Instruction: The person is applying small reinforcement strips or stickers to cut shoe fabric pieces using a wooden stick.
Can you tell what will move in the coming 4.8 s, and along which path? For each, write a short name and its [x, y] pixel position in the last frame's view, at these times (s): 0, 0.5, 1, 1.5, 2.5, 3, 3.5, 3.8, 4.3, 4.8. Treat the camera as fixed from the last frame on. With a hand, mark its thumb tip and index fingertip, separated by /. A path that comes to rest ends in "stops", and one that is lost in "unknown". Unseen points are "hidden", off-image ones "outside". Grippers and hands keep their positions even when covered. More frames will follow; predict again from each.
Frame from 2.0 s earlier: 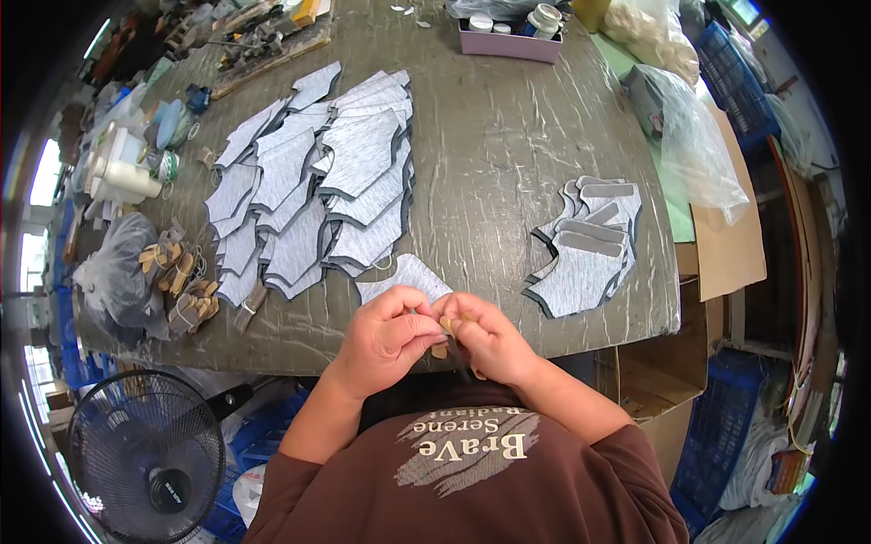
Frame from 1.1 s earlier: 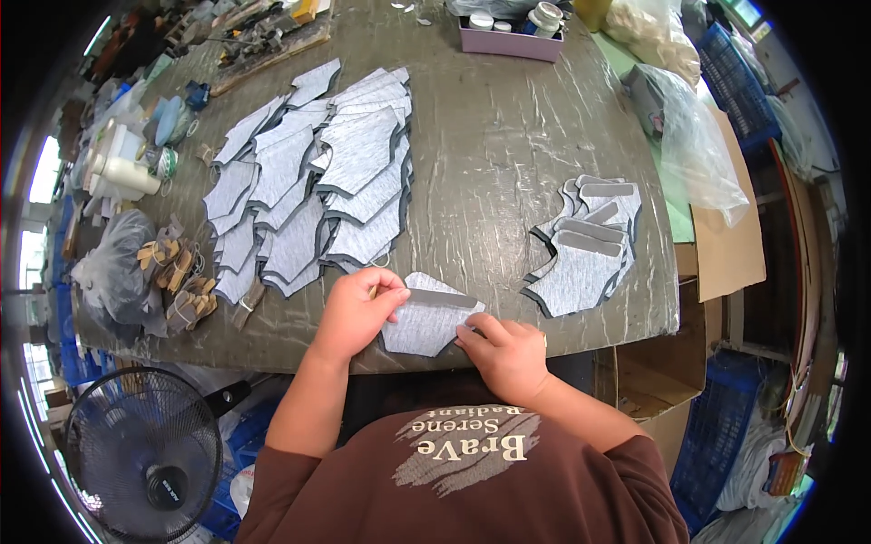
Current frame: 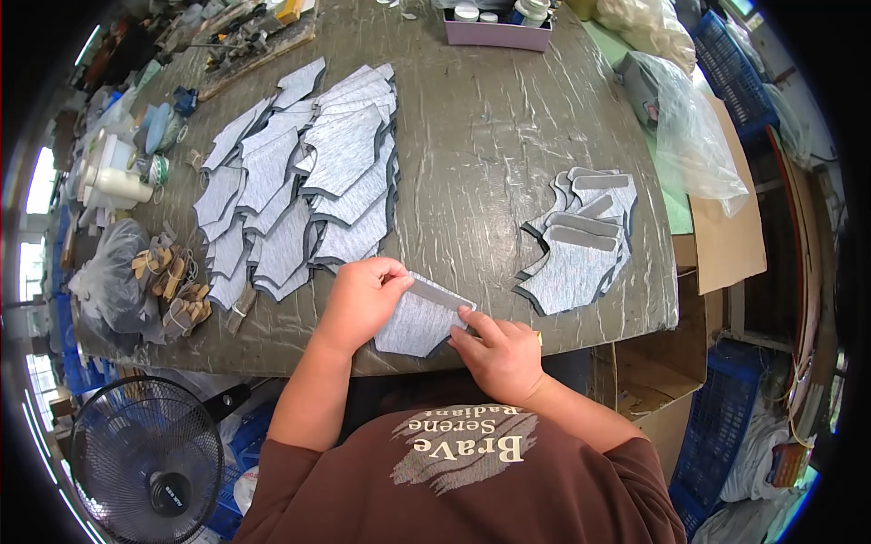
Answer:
gray fabric shoe piece: [419, 321] [422, 320] [437, 325] [577, 266] [575, 167] stops
stack of gray fabric pieces: [351, 163] [351, 163] [351, 163] [351, 163] [365, 166] [375, 182] [396, 232] [387, 252] [393, 253] [387, 236]
dark gray adhesive strip: [440, 296] [441, 294] [455, 304] [584, 244] [577, 136] stops
bunch of tan-backed strips: hidden hidden [383, 288] hidden hidden hidden hidden hidden [341, 361] hidden
bunch of tan backing papers: [539, 339] [540, 339] [502, 323] [572, 341] [631, 357] hidden hidden hidden hidden hidden
left hand: [407, 280]/[404, 282] [412, 275]/[404, 276] [414, 285]/[406, 286] [550, 313]/[539, 251] [363, 88]/[341, 101] [385, 104]/[357, 102] [373, 283]/[344, 235] [417, 341]/[374, 287] [335, 363]/[348, 291] [484, 393]/[454, 269]
right hand: [459, 348]/[458, 334] [465, 349]/[456, 332] [474, 324]/[484, 291] [569, 296]/[596, 239] [682, 341]/[675, 341] [470, 268]/[510, 199] [425, 190]/[456, 136] [430, 255]/[431, 201] [448, 342]/[441, 307] [449, 340]/[446, 333]

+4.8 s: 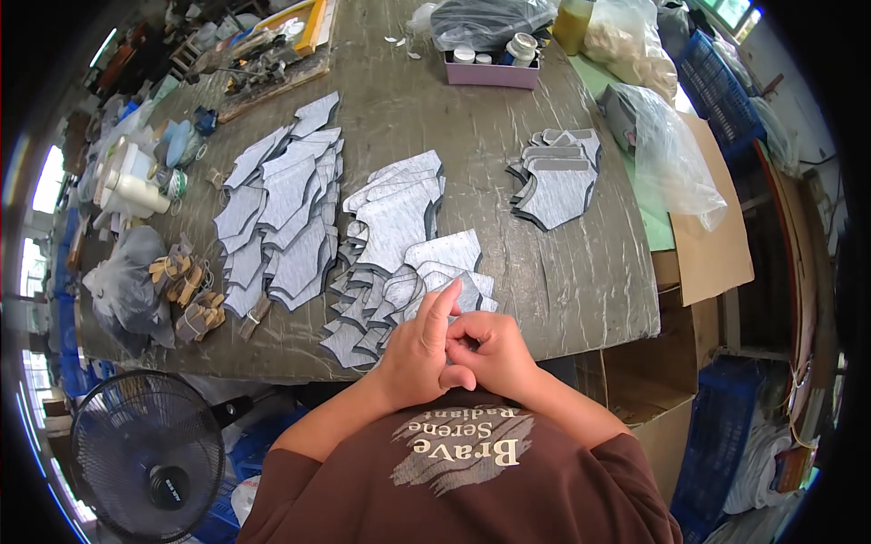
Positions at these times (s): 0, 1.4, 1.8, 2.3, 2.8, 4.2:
gray fabric shoe piece: hidden [451, 309] [446, 328] [442, 333] [441, 335] [516, 287]
dark gray adhesive strip: hidden [449, 338] [424, 303] [442, 301] [441, 302] [517, 250]
bunch of tan backing papers: hidden [473, 322] [529, 311] [526, 323] [526, 325] hidden
left hand: [478, 390]/[450, 282] [435, 352]/[429, 346] [391, 319]/[389, 313] [414, 313]/[412, 316] [414, 311]/[411, 312] [446, 355]/[428, 314]
right hand: [446, 347]/[443, 341] [481, 303]/[481, 306] [465, 340]/[462, 316] [457, 347]/[457, 317] [460, 348]/[459, 319] [537, 250]/[537, 244]

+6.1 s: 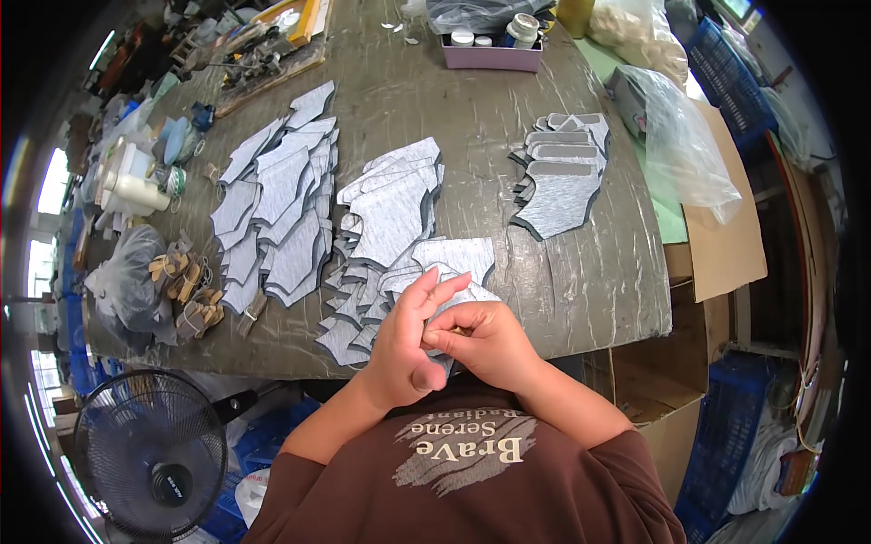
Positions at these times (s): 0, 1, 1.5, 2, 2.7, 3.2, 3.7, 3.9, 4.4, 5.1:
gray fabric shoe piece: [463, 302] [463, 302] [446, 325] [444, 325] [442, 327] [446, 331] [512, 265] [553, 208] stops
dark gray adhesive strip: hidden [439, 313] [439, 318] [458, 295] [458, 296] [457, 303] [529, 230] [561, 175] stops
bunch of tan backing papers: hidden [490, 303] [524, 318] [552, 331] [551, 332] hidden hidden hidden hidden [461, 319]
left hand: [426, 389]/[428, 264] [411, 315]/[404, 310] [404, 309]/[403, 310] [427, 291]/[424, 291] [428, 291]/[425, 292] [427, 302]/[427, 299] [432, 301]/[429, 288] [424, 301]/[422, 282] [477, 377]/[454, 264] [427, 373]/[445, 263]
right hand: [428, 337]/[425, 340] [503, 295]/[506, 299] [483, 339]/[481, 320] [476, 343]/[479, 328] [476, 344]/[482, 331] [473, 326]/[483, 304] [553, 245]/[554, 236] [583, 183]/[580, 169] [433, 329]/[435, 329] [430, 329]/[428, 332]

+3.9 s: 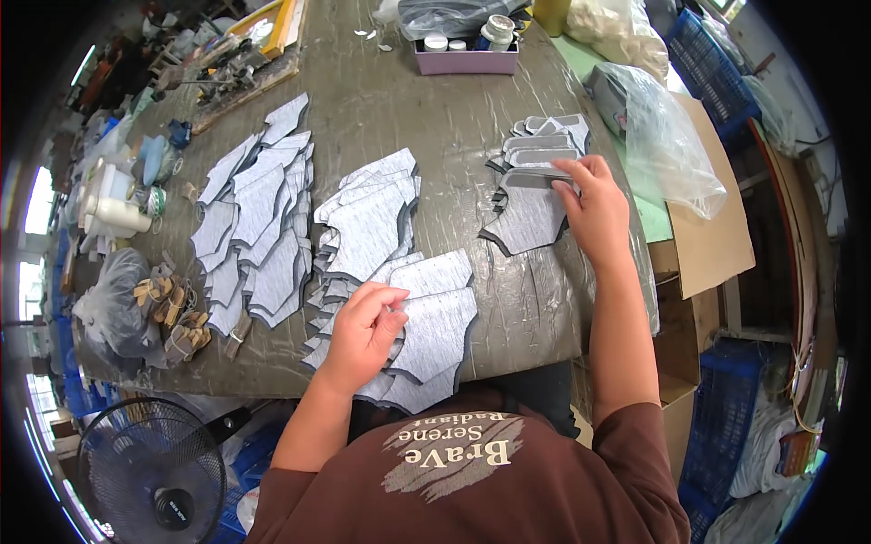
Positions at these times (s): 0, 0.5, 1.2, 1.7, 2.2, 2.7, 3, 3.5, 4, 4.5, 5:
gray fabric shoe piece: [434, 333] [434, 333] [434, 333] [434, 333] [434, 333] [430, 334] [431, 336] [430, 337] [530, 224] stops
dark gray adhesive strip: hidden hidden hidden [452, 339] [423, 302] [433, 303] [433, 303] [432, 304] [535, 195] [542, 193] [542, 193]
bunch of tan backing papers: hidden hidden [441, 335] [467, 346] [512, 316] [529, 313] [529, 313] hidden hidden hidden hidden
left hand: [403, 318]/[400, 299] [459, 394]/[429, 282] [409, 395]/[421, 280] [427, 344]/[429, 330] [385, 308]/[382, 313] [401, 307]/[400, 310] [402, 309]/[400, 311] [402, 312]/[397, 315] [396, 316]/[402, 294] [445, 388]/[393, 262] [394, 368]/[411, 266]
right hand: [557, 188]/[554, 174] [413, 347]/[416, 346] [411, 347]/[409, 349] [452, 304]/[443, 312] [511, 283]/[506, 286] [463, 334]/[458, 324] [469, 337]/[458, 323] [454, 325]/[459, 308] [557, 205]/[554, 195] [412, 342]/[409, 337] [409, 344]/[409, 345]

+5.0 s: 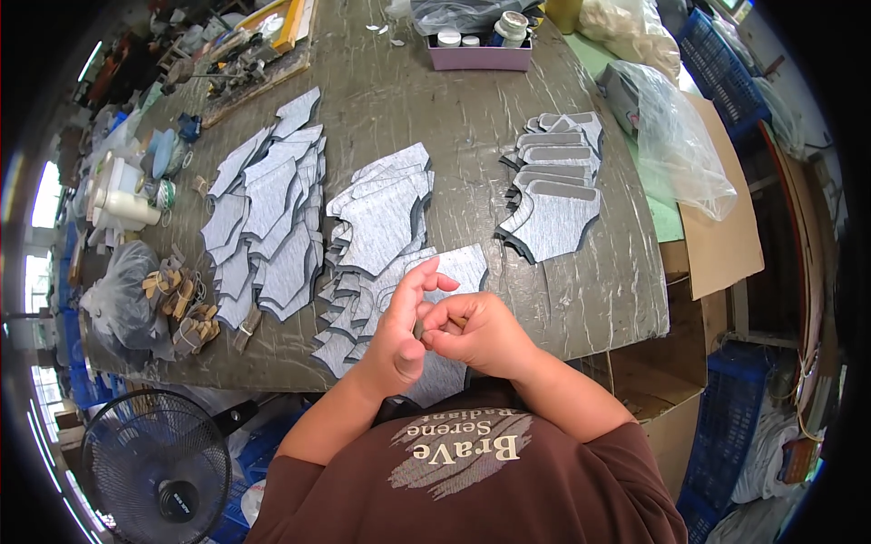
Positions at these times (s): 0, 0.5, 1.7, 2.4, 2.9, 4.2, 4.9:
gray fabric shoe piece: [460, 271] [460, 271] [460, 271] [460, 271] [437, 319] [445, 306] [450, 310]
dark gray adhesive strip: hidden hidden hidden hidden [415, 295] [453, 270] [449, 282]
bunch of tan backing papers: hidden [467, 334] [468, 338] [510, 292] hidden [542, 314] hidden
left hand: [408, 362]/[427, 260] [426, 294]/[449, 289] [432, 304]/[443, 296] [423, 372]/[418, 365] [374, 306]/[373, 302] [421, 275]/[418, 276] [421, 308]/[410, 275]
right hand: [423, 339]/[423, 339] [431, 344]/[432, 343] [432, 339]/[438, 338] [509, 253]/[504, 252] [463, 313]/[465, 293] [470, 327]/[481, 311] [475, 284]/[480, 276]

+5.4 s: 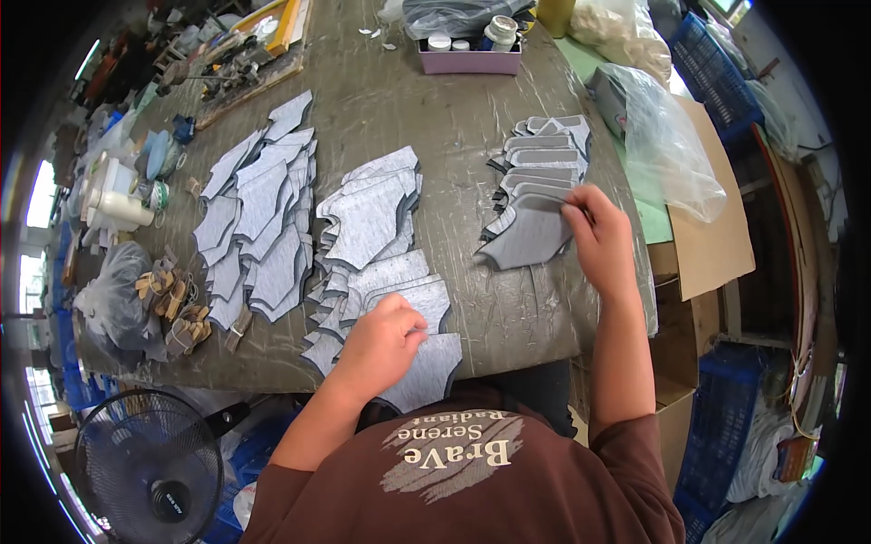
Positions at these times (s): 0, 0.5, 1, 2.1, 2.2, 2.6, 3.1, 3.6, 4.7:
gray fabric shoe piece: [425, 371] [425, 371] [425, 371] [425, 371] [425, 371] [425, 371] [416, 373] [416, 374] [508, 268]
dark gray adhesive strip: hidden hidden hidden [400, 340] [401, 339] [424, 330] [427, 344] [427, 343] [530, 228]
bunch of tan backing papers: hidden [436, 334] [437, 335] [437, 350] [438, 357] [470, 327] [523, 341] [521, 342] hidden
left hand: [422, 336]/[419, 326] [460, 385]/[428, 269] [401, 393]/[419, 273] [376, 384]/[425, 283] [367, 359]/[425, 290] [395, 338]/[389, 332] [392, 347]/[391, 346] [396, 346]/[394, 346] [398, 311]/[391, 312]
right hand: [569, 210]/[571, 201] [413, 342]/[411, 337] [407, 345]/[404, 348] [406, 347]/[410, 350] [410, 339]/[411, 345] [473, 292]/[476, 296] [458, 374]/[454, 364] [458, 372]/[455, 364] [555, 249]/[565, 262]

